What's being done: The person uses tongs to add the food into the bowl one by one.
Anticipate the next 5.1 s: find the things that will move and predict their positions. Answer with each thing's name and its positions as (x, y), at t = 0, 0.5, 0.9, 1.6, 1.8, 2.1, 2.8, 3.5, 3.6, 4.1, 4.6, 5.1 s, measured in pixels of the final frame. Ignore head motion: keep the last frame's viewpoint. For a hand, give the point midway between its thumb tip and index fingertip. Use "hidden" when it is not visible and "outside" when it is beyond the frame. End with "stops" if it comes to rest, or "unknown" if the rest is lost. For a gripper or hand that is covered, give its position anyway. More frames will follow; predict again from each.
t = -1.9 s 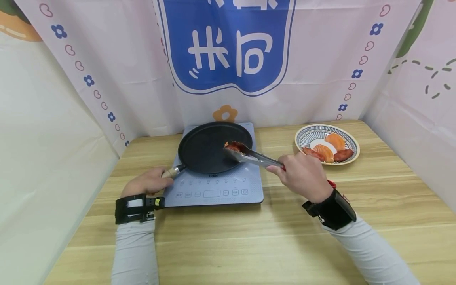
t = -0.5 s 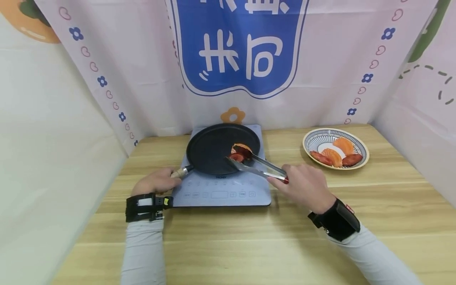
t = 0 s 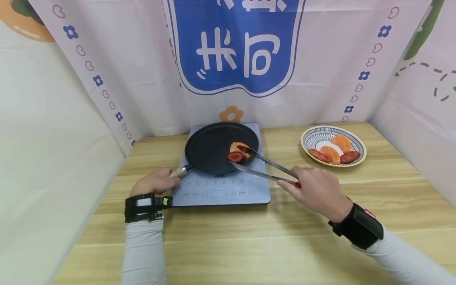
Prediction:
metal tongs with red handle: (274, 171) (310, 178) (345, 171) (361, 163) (356, 162) (346, 159) (332, 152) (332, 149) (331, 149) stops
reddish-brown chicken wing: (318, 155) (318, 155) (318, 155) (318, 155) (318, 155) (318, 155) (314, 145) (319, 148) (319, 148) hidden hidden hidden
right hand: (281, 182) (313, 189) (352, 182) (368, 173) (364, 175) (353, 173) (337, 167) (336, 161) stops

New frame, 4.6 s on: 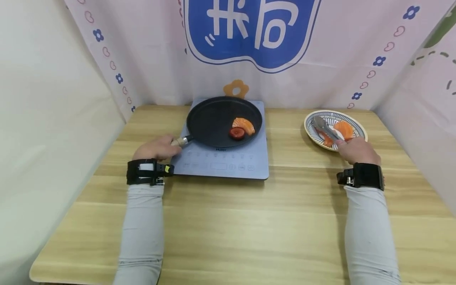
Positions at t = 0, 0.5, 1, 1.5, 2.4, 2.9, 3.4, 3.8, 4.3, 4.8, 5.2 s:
metal tongs with red handle: (333, 133) (333, 134) (332, 134) (333, 133) (332, 131) (331, 129) (329, 127) (328, 125) (325, 125) (322, 124) (319, 124)
reddish-brown chicken wing: hidden hidden (320, 131) (321, 129) (319, 125) (318, 122) (315, 120) (313, 118) (309, 117) (306, 116) (303, 115)
right hand: (335, 148) (335, 148) (335, 148) (335, 149) (335, 146) (334, 145) (332, 143) (330, 142) (328, 141) (324, 139) (322, 139)

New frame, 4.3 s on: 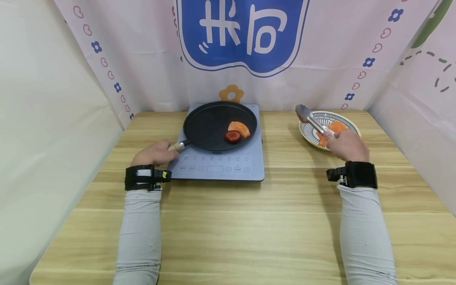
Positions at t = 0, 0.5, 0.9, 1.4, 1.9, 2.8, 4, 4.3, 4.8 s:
metal tongs with red handle: (317, 126) (314, 125) (311, 124) (306, 123) (301, 122) (288, 121) (272, 126) (267, 125) (261, 125)
reddish-brown chicken wing: (301, 118) (298, 117) (295, 116) (289, 114) (284, 114) (270, 113) (256, 111) (251, 112) (245, 112)
right hand: (320, 141) (317, 139) (315, 139) (311, 137) (307, 138) (296, 137) (277, 140) (272, 139) (265, 137)

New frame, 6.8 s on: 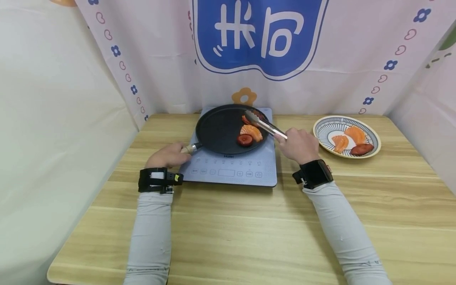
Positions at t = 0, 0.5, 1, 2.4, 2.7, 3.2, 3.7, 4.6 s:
metal tongs with red handle: (270, 128) (273, 126) (279, 123) (341, 114) (354, 116) (370, 124) (372, 130) (369, 141)
right hand: (276, 142) (278, 140) (285, 138) (345, 136) (358, 136) (373, 143) (376, 149) (372, 159)

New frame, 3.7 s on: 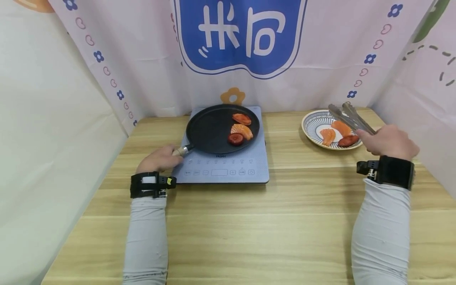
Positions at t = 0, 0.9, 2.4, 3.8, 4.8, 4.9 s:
metal tongs with red handle: (356, 122) (353, 133) (348, 132) (345, 128) (341, 126) (341, 126)
orange salmon slice: (342, 127) (342, 127) (334, 123) (327, 116) (323, 114) (322, 114)
right hand: (360, 140) (358, 150) (351, 148) (348, 144) (342, 143) (342, 142)

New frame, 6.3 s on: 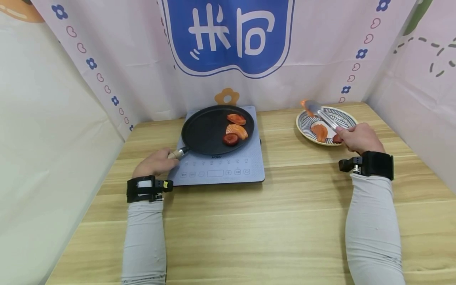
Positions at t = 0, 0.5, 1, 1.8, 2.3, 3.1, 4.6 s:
metal tongs with red handle: (328, 120) (324, 120) (321, 119) (315, 118) (311, 117) (303, 115) (290, 113)
orange salmon slice: (307, 108) (303, 107) (299, 105) (292, 103) (287, 102) (278, 100) (262, 100)
right hand: (329, 136) (326, 136) (324, 135) (316, 134) (313, 133) (308, 132) (298, 130)

